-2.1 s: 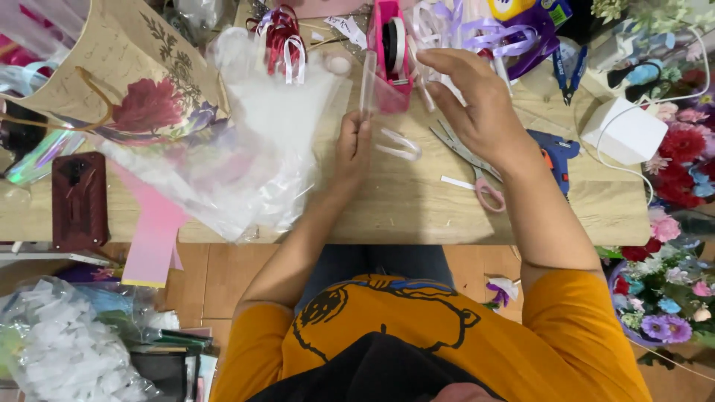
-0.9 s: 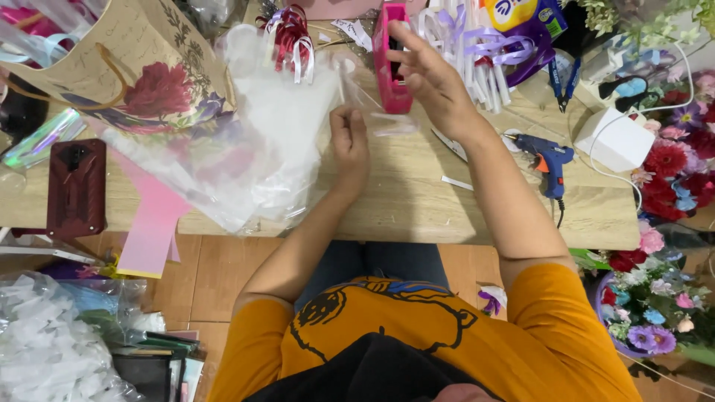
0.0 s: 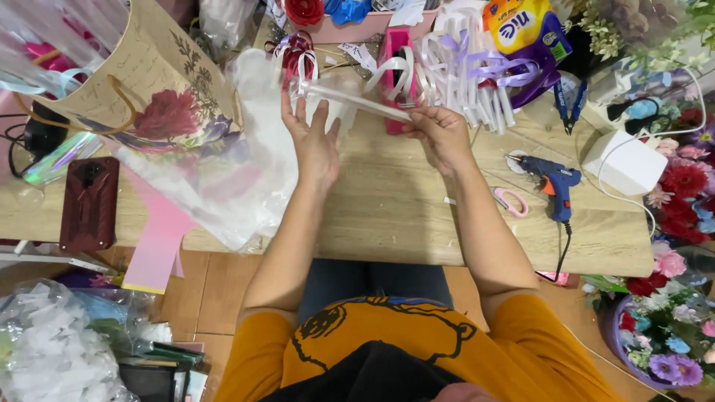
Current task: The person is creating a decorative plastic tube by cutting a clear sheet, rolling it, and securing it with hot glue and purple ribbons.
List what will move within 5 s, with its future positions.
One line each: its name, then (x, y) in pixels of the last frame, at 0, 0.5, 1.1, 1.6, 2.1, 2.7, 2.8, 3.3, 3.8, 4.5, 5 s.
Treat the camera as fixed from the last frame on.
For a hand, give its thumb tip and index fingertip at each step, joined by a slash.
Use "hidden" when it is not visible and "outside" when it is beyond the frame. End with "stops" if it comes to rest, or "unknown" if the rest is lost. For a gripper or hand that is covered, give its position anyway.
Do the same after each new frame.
rolled clear plastic tube with white ribbon loop: (357, 103) (363, 123) (373, 122) (373, 123) (373, 140) (375, 146) (373, 147) (376, 148) (384, 152) (408, 160) (386, 147)
pink-handled scissors: (495, 194) (495, 194) (495, 194) (495, 194) (495, 194) (495, 194) (495, 194) (495, 194) (495, 194) (477, 187) (491, 190)
left hand: (324, 101)/(280, 93) (307, 110)/(312, 115) (312, 122)/(316, 119) (310, 127)/(313, 128) (375, 171)/(341, 118) (360, 147)/(358, 150) (358, 147)/(358, 150) (363, 152)/(359, 153) (367, 161)/(380, 126) (383, 176)/(388, 157) (358, 168)/(359, 142)
right hand: (414, 116)/(412, 112) (416, 124)/(413, 119) (427, 104)/(424, 93) (430, 105)/(430, 90) (422, 118)/(427, 98) (377, 152)/(379, 135) (376, 151)/(378, 141) (374, 158)/(383, 150) (387, 147)/(389, 127) (487, 223)/(506, 198) (490, 240)/(508, 221)

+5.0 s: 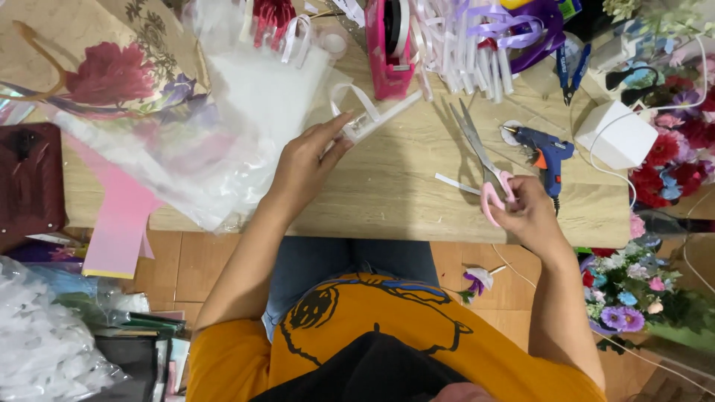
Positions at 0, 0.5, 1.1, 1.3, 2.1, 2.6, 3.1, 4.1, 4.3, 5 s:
rolled clear plastic tube with white ribbon loop: (380, 119) (381, 107) (389, 113) (385, 110) (395, 126) (396, 133) (386, 121) (364, 119) (367, 121) (365, 126)
pink-handled scissors: (486, 165) (426, 201) (422, 187) (420, 190) (415, 186) (409, 182) (398, 171) (401, 189) stops
left hand: (348, 142)/(350, 113) (346, 131)/(349, 100) (354, 137)/(357, 107) (351, 136)/(354, 106) (358, 148)/(368, 124) (362, 152)/(371, 130) (357, 142)/(359, 114) (341, 148)/(336, 122) (339, 152)/(336, 126) (339, 155)/(334, 128)
right hand: (482, 217)/(500, 197) (466, 248)/(433, 229) (471, 234)/(414, 219) (473, 238)/(412, 225) (455, 233)/(409, 213) (421, 226)/(401, 204) (403, 223)/(425, 194) (424, 234)/(434, 208) (421, 234)/(431, 208) (419, 225)/(432, 205)

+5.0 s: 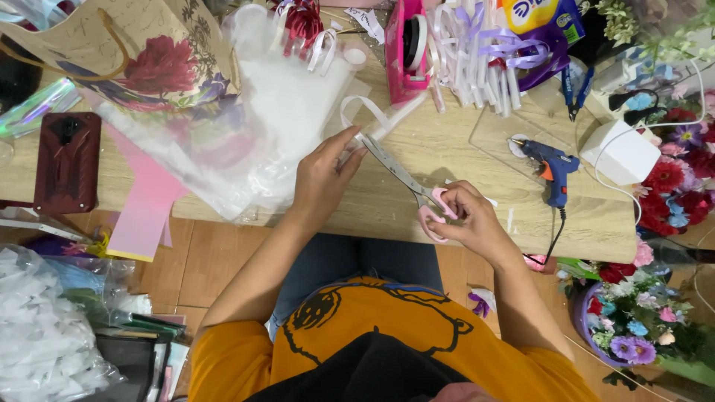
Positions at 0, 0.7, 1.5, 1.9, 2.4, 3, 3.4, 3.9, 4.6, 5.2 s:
rolled clear plastic tube with white ribbon loop: (387, 126) (386, 128) (382, 125) (411, 130) (415, 130) (419, 136) stops
pink-handled scissors: (418, 191) (421, 191) (421, 193) (432, 197) (444, 208) (444, 203) (446, 202) (445, 202) (437, 210) (426, 203)
left hand: (361, 152)/(358, 127) (362, 151)/(360, 127) (360, 150)/(355, 125) (385, 152)/(384, 125) (386, 154)/(387, 132) (391, 159)/(395, 145) (388, 158)/(397, 145) (390, 159)/(394, 146) (387, 154)/(386, 138) (387, 160)/(382, 141)
right hand: (431, 227)/(444, 208) (431, 221)/(444, 204) (437, 240)/(446, 216) (442, 243)/(454, 219) (452, 252)/(452, 226) (468, 244)/(441, 224) (478, 244)/(447, 230) (480, 244)/(444, 230) (447, 255)/(446, 227) (433, 247)/(436, 221)

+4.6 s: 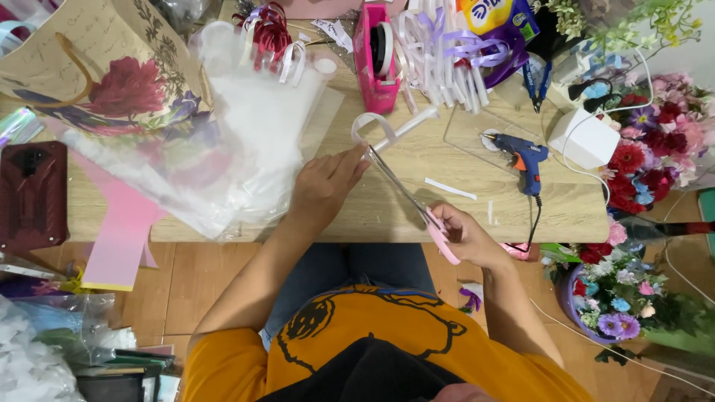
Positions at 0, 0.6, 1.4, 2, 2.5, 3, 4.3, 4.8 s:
rolled clear plastic tube with white ribbon loop: (392, 137) (392, 140) (384, 132) (387, 134) (386, 134) (388, 145) (374, 187) (371, 136)
pink-handled scissors: (420, 210) (410, 204) (423, 200) (416, 200) (423, 208) (440, 196) (417, 179) (417, 179)
left hand: (366, 160)/(364, 144) (367, 165)/(360, 147) (362, 158)/(361, 141) (366, 160)/(366, 143) (363, 156)/(355, 128) (365, 164)/(353, 134) (359, 194)/(365, 152) (355, 135)/(357, 89)
right hand: (434, 253)/(431, 226) (420, 247)/(421, 221) (456, 240)/(426, 226) (435, 231)/(420, 221) (440, 251)/(441, 224) (443, 244)/(444, 214) (378, 183)/(378, 180) (370, 108)/(378, 110)

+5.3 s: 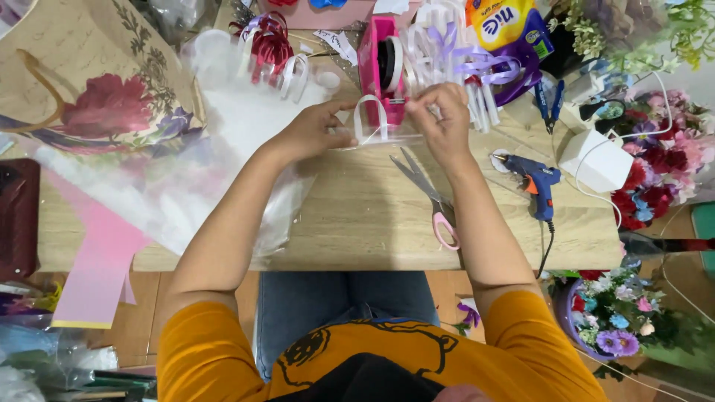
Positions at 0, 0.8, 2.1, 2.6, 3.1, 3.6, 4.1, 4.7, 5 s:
rolled clear plastic tube with white ribbon loop: (380, 140) (371, 143) (381, 122) (379, 127) (373, 139) (380, 140) (378, 137) (387, 121) (395, 116)
left hand: (353, 141)/(358, 104) (359, 148)/(367, 120) (358, 133)/(361, 125) (364, 138)/(368, 122) (364, 147)/(371, 136) (363, 150)/(373, 117) (363, 148)/(371, 117) (363, 134)/(354, 80) (365, 129)/(352, 78)
right hand: (407, 103)/(417, 108) (373, 130)/(374, 131) (432, 102)/(429, 102) (373, 135)/(372, 123) (373, 140)/(377, 140) (420, 102)/(416, 109) (384, 131)/(388, 129) (405, 119)/(411, 89) (422, 97)/(423, 99)

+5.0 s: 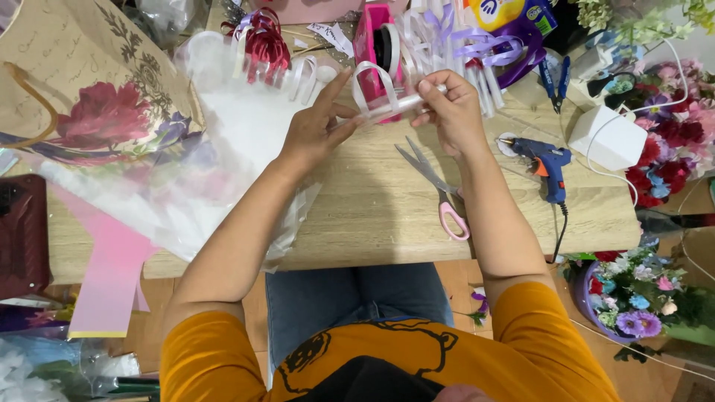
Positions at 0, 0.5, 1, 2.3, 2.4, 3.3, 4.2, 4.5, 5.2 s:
rolled clear plastic tube with white ribbon loop: (393, 106) (391, 90) (383, 93) (369, 92) (370, 94) (414, 58) (408, 66) (404, 95) (401, 128)
clear plastic sheet: hidden hidden hidden hidden hidden (282, 188) (311, 184) (400, 242) (400, 242)
left hand: (363, 121)/(346, 70) (338, 96)/(342, 88) (321, 85)/(336, 90) (297, 77)/(299, 62) (297, 77)/(300, 60) (292, 90)/(290, 112) (275, 30)/(303, 51) outside/(364, 45) (378, 79)/(397, 143)
right hand: (419, 85)/(421, 86) (442, 72)/(442, 76) (438, 72)/(429, 80) (436, 79)/(437, 89) (436, 80)/(439, 91) (473, 63)/(474, 55) (483, 68)/(480, 77) (469, 83)/(468, 88) (447, 103)/(446, 106)

